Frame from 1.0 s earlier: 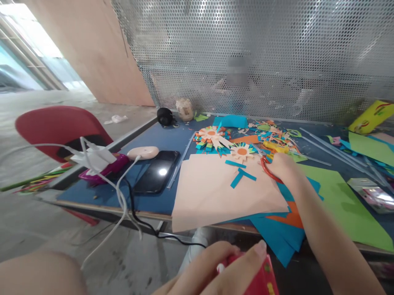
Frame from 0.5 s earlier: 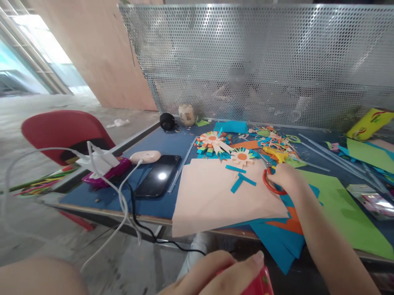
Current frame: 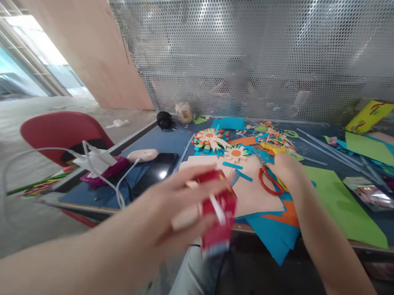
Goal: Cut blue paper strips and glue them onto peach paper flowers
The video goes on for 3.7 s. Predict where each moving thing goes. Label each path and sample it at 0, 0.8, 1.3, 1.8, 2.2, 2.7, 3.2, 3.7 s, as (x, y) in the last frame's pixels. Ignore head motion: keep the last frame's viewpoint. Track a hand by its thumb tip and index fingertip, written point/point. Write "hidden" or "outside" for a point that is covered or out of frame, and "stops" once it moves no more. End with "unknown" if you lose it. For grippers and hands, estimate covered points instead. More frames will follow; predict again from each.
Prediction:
pink juice carton: (217, 211) (176, 136) stops
peach paper flower with orange center: (236, 153) (236, 153) (244, 150) (240, 145) (229, 141) (224, 138) (224, 138) (233, 146)
blue paper strip: (233, 166) (233, 166) (233, 166) (233, 166) (233, 166) (234, 168) (249, 155) (252, 147)
left hand: (195, 230)/(221, 197) (182, 136)/(162, 115) (227, 146)/(229, 147) unknown
right hand: (269, 164)/(274, 165) (249, 160)/(246, 156) (256, 149)/(251, 148) (248, 147)/(247, 142) (247, 149)/(249, 139) (236, 173)/(232, 167) (247, 156)/(244, 153) (252, 150)/(252, 144)

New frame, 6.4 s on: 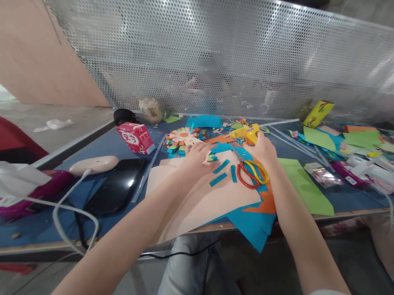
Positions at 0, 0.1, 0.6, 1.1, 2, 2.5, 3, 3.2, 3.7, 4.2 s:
blue paper strip: (221, 166) (221, 166) (218, 161) (194, 137) (194, 136) (193, 136) (194, 136) (195, 137) (199, 139) (214, 147)
yellow hot glue gun: (246, 134) (243, 135) (248, 132) (234, 133) (228, 136) (229, 136) (232, 135) (238, 133) (252, 139) (257, 149)
left hand: (216, 164)/(216, 150) (222, 173)/(225, 159) (214, 167)/(221, 152) (203, 142)/(199, 145) (204, 143)/(200, 147) (203, 143)/(199, 147) (204, 142)/(198, 147) (205, 143)/(200, 147) (209, 145)/(205, 149) (215, 151)/(214, 153)
right hand: (244, 143)/(253, 137) (243, 145)/(251, 137) (247, 142)/(255, 137) (238, 143)/(246, 134) (234, 147)/(239, 141) (235, 146)/(239, 141) (235, 146)/(241, 138) (235, 143)/(244, 139) (256, 143)/(258, 145) (220, 154)/(216, 143)

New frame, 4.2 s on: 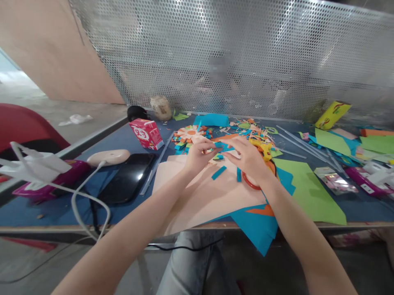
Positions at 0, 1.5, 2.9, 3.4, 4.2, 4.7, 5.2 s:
peach paper flower with orange center: (212, 157) (214, 145) (214, 146) (215, 150) (215, 145) (215, 143) (215, 141)
blue paper strip: (220, 146) (259, 132) (254, 137) (248, 152) (247, 152) (248, 144) (246, 135)
left hand: (221, 150)/(221, 152) (210, 144)/(203, 143) (218, 152)/(211, 151) (212, 156)/(206, 156) (210, 155)/(207, 154) (217, 151)/(212, 150) (218, 147)/(215, 149)
right hand: (226, 153)/(223, 142) (250, 131)/(254, 136) (246, 141)/(248, 137) (243, 153)/(241, 151) (236, 157)/(244, 140) (236, 150)/(243, 133) (234, 145)/(249, 127)

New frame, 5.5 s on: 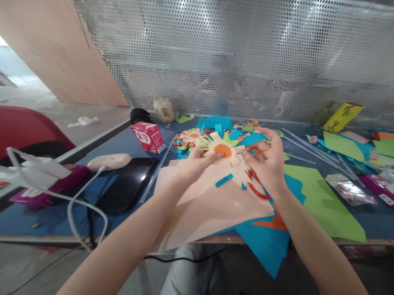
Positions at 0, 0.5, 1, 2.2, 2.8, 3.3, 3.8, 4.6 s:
peach paper flower with orange center: (222, 151) (223, 150) (219, 147) (223, 155) (223, 154) (219, 140) (213, 141) (207, 140)
blue paper strip: (252, 140) (253, 139) (245, 160) (245, 159) (245, 157) (239, 156) (232, 155) (227, 152)
yellow hot glue gun: hidden hidden hidden hidden hidden (269, 150) (270, 139) (240, 134)
left hand: (224, 154)/(222, 153) (226, 155)/(223, 153) (215, 153)/(213, 152) (222, 160)/(218, 157) (213, 137)/(224, 148) (215, 145)/(207, 132) (213, 145)/(204, 136) (208, 143)/(200, 138)
right hand: (241, 151)/(257, 132) (242, 149)/(258, 131) (236, 159)/(245, 137) (236, 161)/(237, 143) (240, 158)/(238, 144) (266, 149)/(275, 152) (274, 148)/(274, 147) (248, 150)/(253, 135)

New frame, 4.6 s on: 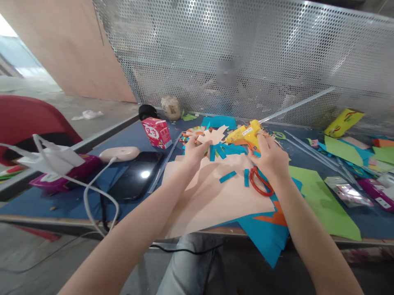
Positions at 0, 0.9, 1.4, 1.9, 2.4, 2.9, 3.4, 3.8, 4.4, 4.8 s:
peach paper flower with orange center: (213, 138) (213, 138) (215, 139) (219, 140) (224, 138) (224, 137) (225, 138) (228, 139) stops
blue paper strip: (231, 150) (231, 151) (232, 152) (235, 152) stops
yellow hot glue gun: (245, 134) (245, 134) (245, 135) (265, 142) (265, 150) stops
left hand: (214, 141)/(206, 136) (214, 141)/(207, 138) (216, 142)/(207, 138) (218, 144)/(211, 137) (220, 142)/(216, 132) (221, 142)/(215, 131) (222, 142)/(217, 131) (224, 144)/(217, 133) stops
right hand: (252, 149)/(257, 135) (253, 148)/(254, 137) (253, 149)/(254, 137) (263, 149)/(267, 145) (242, 156)/(241, 154) (242, 157)/(239, 168) (238, 159)/(241, 171) (237, 153)/(237, 165) (237, 153)/(240, 165) (237, 152)/(240, 165)

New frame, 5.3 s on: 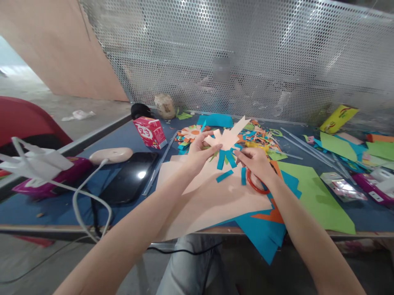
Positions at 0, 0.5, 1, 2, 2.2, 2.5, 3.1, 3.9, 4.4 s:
peach paper flower with orange center: (227, 139) (223, 148) (223, 154) (228, 153) (228, 152) (227, 154) (228, 152) (237, 147) (234, 148)
blue paper strip: (233, 152) (225, 144) (224, 149) (223, 134) (223, 134) (222, 136) (224, 135) (236, 129) (227, 148)
left hand: (222, 145)/(216, 134) (220, 149)/(220, 146) (220, 155)/(229, 149) (226, 149)/(222, 131) (225, 147)/(221, 139) (218, 137)/(219, 136) (208, 130)/(209, 122) (211, 134)/(211, 129) (211, 141)/(218, 140)
right hand: (233, 151)/(238, 164) (237, 149)/(246, 132) (232, 154)/(233, 153) (232, 154)/(232, 153) (232, 154)/(233, 153) (230, 155)/(231, 155) (232, 154)/(236, 156) (242, 148)/(240, 149) (245, 150)/(237, 148)

